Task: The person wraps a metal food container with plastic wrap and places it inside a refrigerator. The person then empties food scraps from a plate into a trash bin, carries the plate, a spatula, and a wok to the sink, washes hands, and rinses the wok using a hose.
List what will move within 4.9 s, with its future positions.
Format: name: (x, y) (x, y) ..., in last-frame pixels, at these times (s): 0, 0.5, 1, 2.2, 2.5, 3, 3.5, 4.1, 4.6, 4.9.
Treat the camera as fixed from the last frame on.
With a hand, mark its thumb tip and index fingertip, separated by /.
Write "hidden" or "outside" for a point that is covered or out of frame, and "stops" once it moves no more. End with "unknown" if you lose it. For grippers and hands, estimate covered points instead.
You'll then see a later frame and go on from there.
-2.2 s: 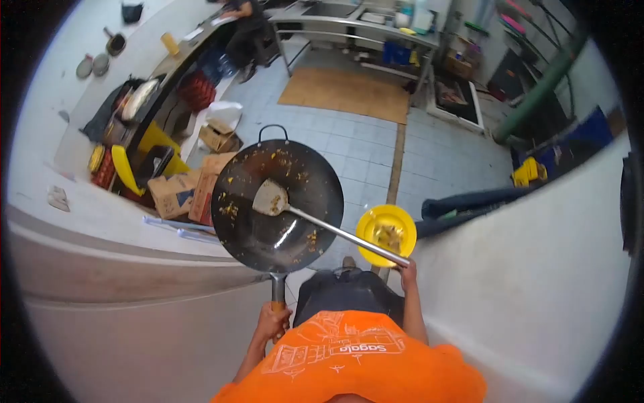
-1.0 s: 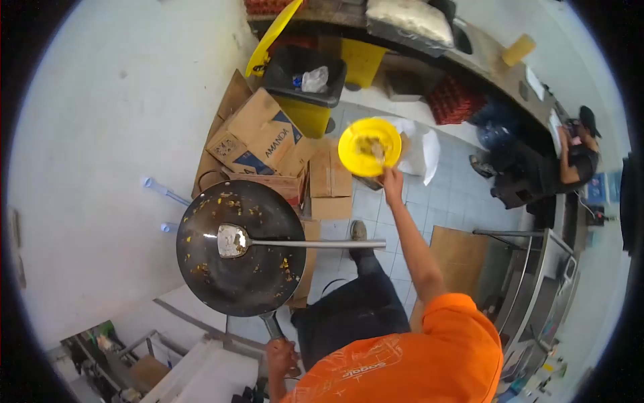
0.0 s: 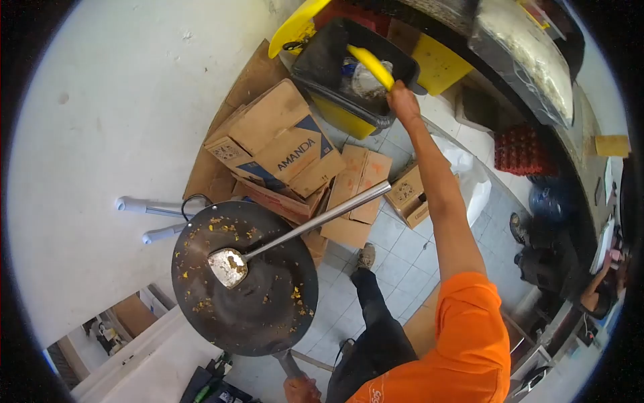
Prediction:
black wok with wooden handle: (245, 278) (245, 282) (239, 335) (246, 289) (245, 290) (252, 297) (298, 370) outside outside outside
long metal spatula: (297, 232) (311, 262) (324, 330) (313, 222) (318, 225) (336, 237) (405, 310) outside outside hidden
yellow plate: (372, 66) (430, 138) (415, 371) (385, 98) (390, 91) (401, 102) (438, 281) outside outside outside
left hand: (305, 374)/(300, 388) (278, 383)/(273, 384) (254, 402)/(249, 401) outside outside outside outside outside outside outside
right hand: (389, 89)/(396, 87) (442, 181)/(432, 182) (412, 393)/(406, 388) (417, 111)/(417, 103) (422, 109)/(421, 101) (429, 123)/(431, 121) (451, 304)/(445, 306) outside outside outside

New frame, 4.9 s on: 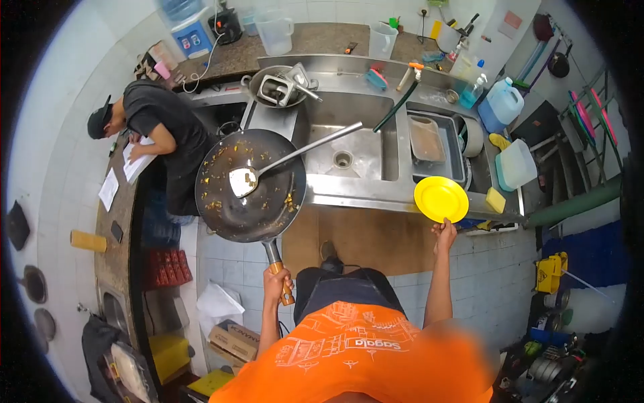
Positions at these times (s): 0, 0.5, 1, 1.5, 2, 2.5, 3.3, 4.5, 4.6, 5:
black wok with wooden handle: (250, 185) (250, 183) (247, 180) (244, 180) (245, 179) (247, 171) stops
long metal spatula: (294, 155) (287, 153) (275, 147) (270, 148) (278, 161) (286, 148) stops
yellow plate: (441, 199) (442, 200) (446, 166) (439, 161) stops
orange faucet handle: (416, 65) (416, 65) (416, 65) (416, 65) (426, 75) (427, 81) (453, 114) (418, 78) (413, 76) (416, 71)
left hand: (292, 277)/(289, 277) (285, 255)/(283, 253) (284, 235)/(286, 240) (287, 242)/(279, 249) (286, 232)/(269, 241) (361, 151)/(361, 149) (360, 141)/(365, 147) (361, 160)/(359, 159) (358, 169)/(358, 167) (348, 299)/(349, 300)
right hand: (456, 224)/(453, 229) (444, 216)/(441, 219) (453, 176)/(448, 182) (420, 78)/(435, 81) (414, 71)/(426, 74) (414, 80)/(423, 74) (363, 143)/(356, 147) (414, 74)/(412, 67) (410, 73)/(410, 67) (398, 86)/(396, 83)

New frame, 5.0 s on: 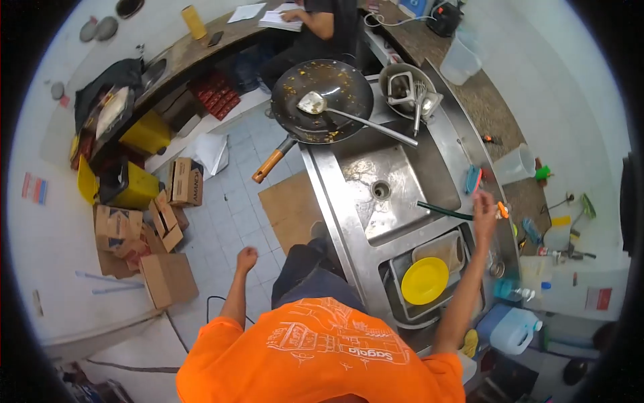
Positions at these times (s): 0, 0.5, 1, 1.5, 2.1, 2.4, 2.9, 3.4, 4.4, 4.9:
long metal spatula: (357, 119) (355, 119) (345, 130) (348, 138) (350, 133) (353, 131) (326, 106) (348, 137) (383, 129) (368, 124)
left hand: (255, 249)/(256, 251) (252, 274)/(254, 275) (261, 155)/(261, 155) (280, 167)/(278, 165) (277, 172)/(274, 170) (281, 174)/(278, 173) (283, 175)/(279, 175) stops
right hand: (474, 195)/(477, 192) (389, 136)/(395, 122) (361, 150)/(367, 152) (349, 174)/(357, 175) (351, 167)/(357, 174) (354, 163)/(360, 166) (329, 134)/(334, 128) (373, 157)/(376, 153) (417, 136)/(415, 127) (404, 119)/(394, 110)

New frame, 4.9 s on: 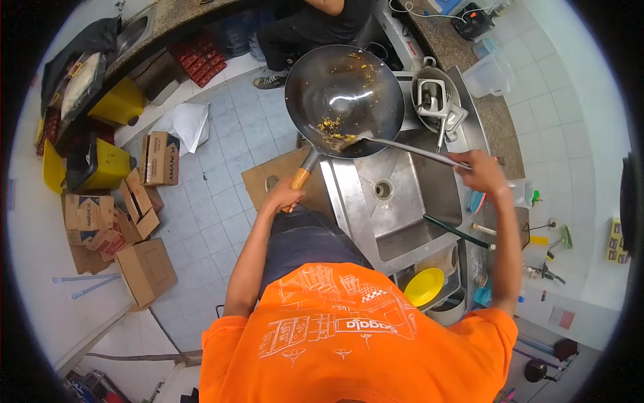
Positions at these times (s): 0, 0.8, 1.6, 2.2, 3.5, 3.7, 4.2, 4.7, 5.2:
long metal spatula: (411, 149) (373, 107) (354, 118) (403, 160) (366, 128) (368, 133) stops
left hand: (302, 192)/(299, 191) (313, 196)/(310, 193) (315, 196)/(312, 192) (314, 196)/(312, 192) (297, 180)/(295, 185) (297, 181)/(294, 186) (290, 180)/(290, 183) stops
right hand: (459, 165)/(450, 151) (393, 148)/(395, 133) (367, 162)/(371, 147) (411, 183)/(412, 176) (386, 165)/(395, 155) (348, 144)/(350, 135) (319, 124)/(321, 117) (324, 128)/(324, 124) (397, 145)/(402, 135)

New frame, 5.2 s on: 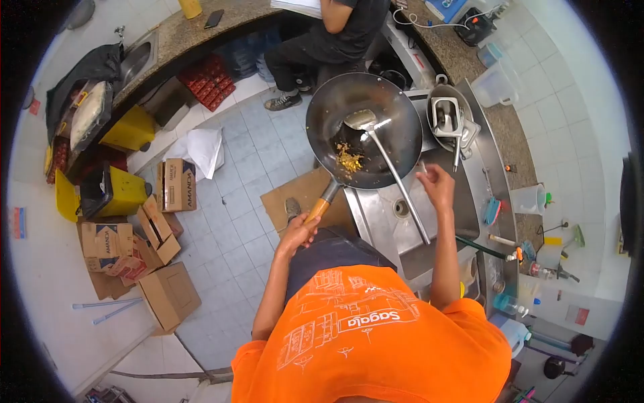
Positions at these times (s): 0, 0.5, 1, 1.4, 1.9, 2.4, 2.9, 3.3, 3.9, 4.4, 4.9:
long metal spatula: (392, 169) (405, 158) (452, 163) (415, 161) (405, 166) (385, 165) (393, 178) stops
left hand: (319, 214)/(317, 219) (319, 214)/(316, 215) (318, 214)/(313, 208) (318, 214)/(313, 207) (313, 214)/(313, 208) (309, 212)/(316, 214) (238, 261)/(242, 259) (212, 280)/(216, 279) (193, 264)/(195, 265) (200, 266)/(201, 267) (171, 236)/(173, 237)
right hand: (418, 173)/(422, 162) (435, 198)/(437, 185) (484, 156)/(475, 153) (455, 165)/(444, 162) (436, 198)/(436, 187) (400, 190)/(407, 178) (340, 124)/(337, 117) (349, 119)/(349, 116) (190, 69)/(179, 69) (36, 164)/(38, 155) (262, 208)/(260, 212)

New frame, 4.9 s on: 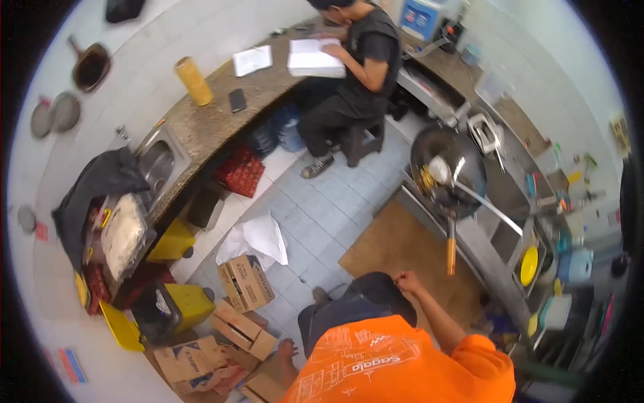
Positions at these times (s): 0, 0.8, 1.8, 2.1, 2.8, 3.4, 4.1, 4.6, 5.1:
left hand: (289, 334)/(289, 333) (281, 280)/(280, 281) (303, 251)/(301, 253) (309, 250)/(306, 251) (311, 247)/(309, 248) (314, 245)/(312, 247) (310, 245)/(309, 248) (313, 253)/(313, 252) (309, 265)/(311, 266)
right hand: (393, 269)/(392, 273) (435, 182)/(434, 181) (425, 177)/(428, 172) (425, 179)/(426, 175) (437, 173)/(432, 173) (442, 181)/(435, 178) (465, 82)/(448, 73) (492, 60)/(485, 49) (448, 163)/(445, 167)

